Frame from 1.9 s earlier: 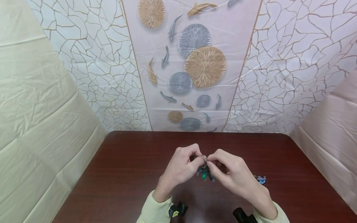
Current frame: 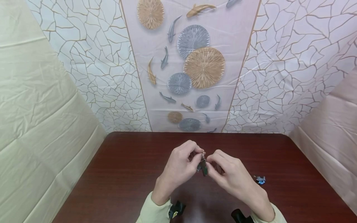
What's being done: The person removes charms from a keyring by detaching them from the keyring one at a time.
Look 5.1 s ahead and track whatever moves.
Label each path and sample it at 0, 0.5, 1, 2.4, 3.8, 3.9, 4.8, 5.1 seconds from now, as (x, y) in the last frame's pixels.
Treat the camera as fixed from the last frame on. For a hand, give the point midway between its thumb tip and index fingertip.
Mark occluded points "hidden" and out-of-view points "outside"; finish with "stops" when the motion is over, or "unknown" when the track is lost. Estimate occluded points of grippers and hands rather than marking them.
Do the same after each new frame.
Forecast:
metal keyring with charms: (203, 163) (203, 163) (195, 163) (195, 159) (196, 162) stops
green dinosaur charm: (205, 171) (200, 171) (195, 170) (193, 165) (194, 167) stops
right hand: (211, 164) (211, 166) (210, 169) (234, 163) (242, 166) (242, 166) (236, 159) (233, 160)

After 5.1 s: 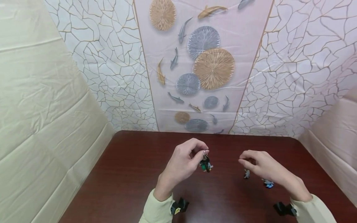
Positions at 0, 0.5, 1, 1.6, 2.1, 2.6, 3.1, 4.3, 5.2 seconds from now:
right hand: (242, 161) (230, 160) (219, 161) (213, 160) (213, 159) (214, 160) (214, 161) (217, 162) (220, 159)

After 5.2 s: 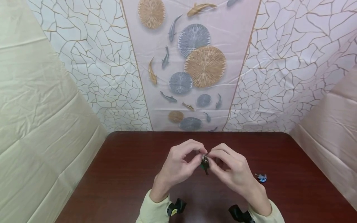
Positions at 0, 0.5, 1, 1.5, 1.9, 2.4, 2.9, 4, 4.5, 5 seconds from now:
green dinosaur charm: (202, 167) (201, 167) (200, 169) (198, 169) (203, 168) (210, 167) (222, 156) (223, 158) (220, 162) (207, 165)
left hand: (207, 153) (206, 152) (206, 153) (205, 154) (207, 156) (209, 157) (214, 160) (210, 153) stops
right hand: (212, 157) (211, 158) (208, 159) (207, 162) (212, 159) (218, 156) (217, 155) (218, 156) (213, 163) (212, 161)

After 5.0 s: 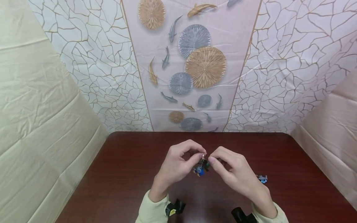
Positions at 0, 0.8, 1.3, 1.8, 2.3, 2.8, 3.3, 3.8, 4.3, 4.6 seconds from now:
metal keyring with charms: (200, 165) (202, 165) (208, 170) (209, 169) (209, 170) (205, 165) (205, 162) (207, 165) stops
green dinosaur charm: (207, 165) (217, 162) (223, 160) (224, 162) (225, 162) (223, 163) (221, 164) (222, 166) stops
left hand: (207, 153) (208, 154) (213, 160) (212, 161) (214, 160) (208, 154) (208, 153) (210, 156) stops

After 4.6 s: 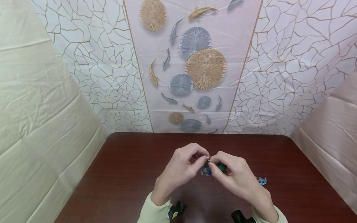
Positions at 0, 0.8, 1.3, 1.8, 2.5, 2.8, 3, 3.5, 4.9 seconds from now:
green dinosaur charm: (222, 168) (223, 167) (232, 171) (243, 170) (244, 187) (245, 192) stops
right hand: (213, 166) (215, 166) (225, 169) (236, 169) (240, 182) (241, 186) (242, 187) (245, 179) (226, 165)

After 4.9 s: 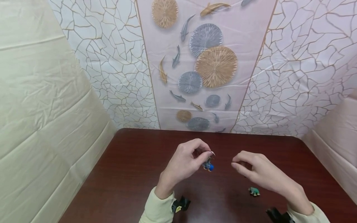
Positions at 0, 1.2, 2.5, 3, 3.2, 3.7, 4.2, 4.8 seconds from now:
metal keyring with charms: (209, 162) (207, 161) (206, 160) (206, 162) (208, 163) (212, 166) (216, 163) (217, 161)
left hand: (214, 153) (212, 151) (209, 148) (210, 149) (212, 151) (214, 157) (218, 157) (220, 160)
right hand: (234, 165) (212, 161) (213, 160) (213, 160) (215, 160) (218, 161) (221, 158) (222, 157)

